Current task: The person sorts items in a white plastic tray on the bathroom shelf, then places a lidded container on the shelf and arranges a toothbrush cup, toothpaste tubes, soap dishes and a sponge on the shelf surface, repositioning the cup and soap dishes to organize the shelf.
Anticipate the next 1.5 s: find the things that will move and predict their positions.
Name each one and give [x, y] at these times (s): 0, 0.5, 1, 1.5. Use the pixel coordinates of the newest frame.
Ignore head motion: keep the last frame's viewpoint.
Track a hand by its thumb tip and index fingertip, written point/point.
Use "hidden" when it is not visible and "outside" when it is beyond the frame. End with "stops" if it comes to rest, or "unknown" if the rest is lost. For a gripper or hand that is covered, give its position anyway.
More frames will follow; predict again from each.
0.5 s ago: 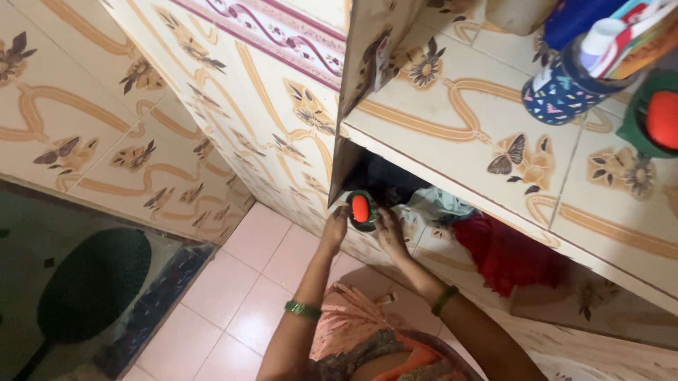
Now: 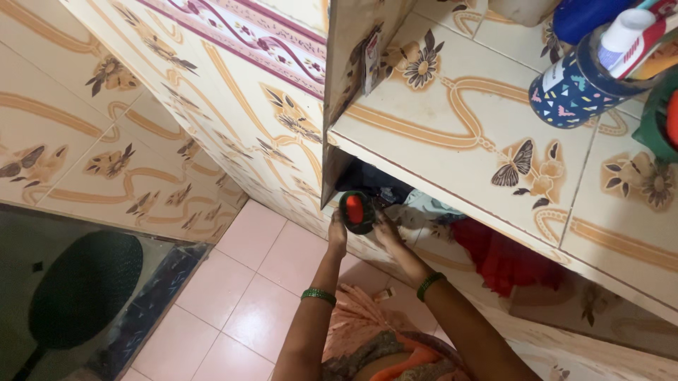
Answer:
green soap dish with orange soap: [357, 212] [350, 227] [323, 217] [414, 102]
left hand: [335, 194]/[342, 195] [336, 236]/[333, 219] [287, 256]/[275, 217] [370, 119]/[375, 86]
right hand: [363, 212]/[366, 183] [363, 235]/[366, 222] [353, 250]/[364, 204] [416, 155]/[459, 101]

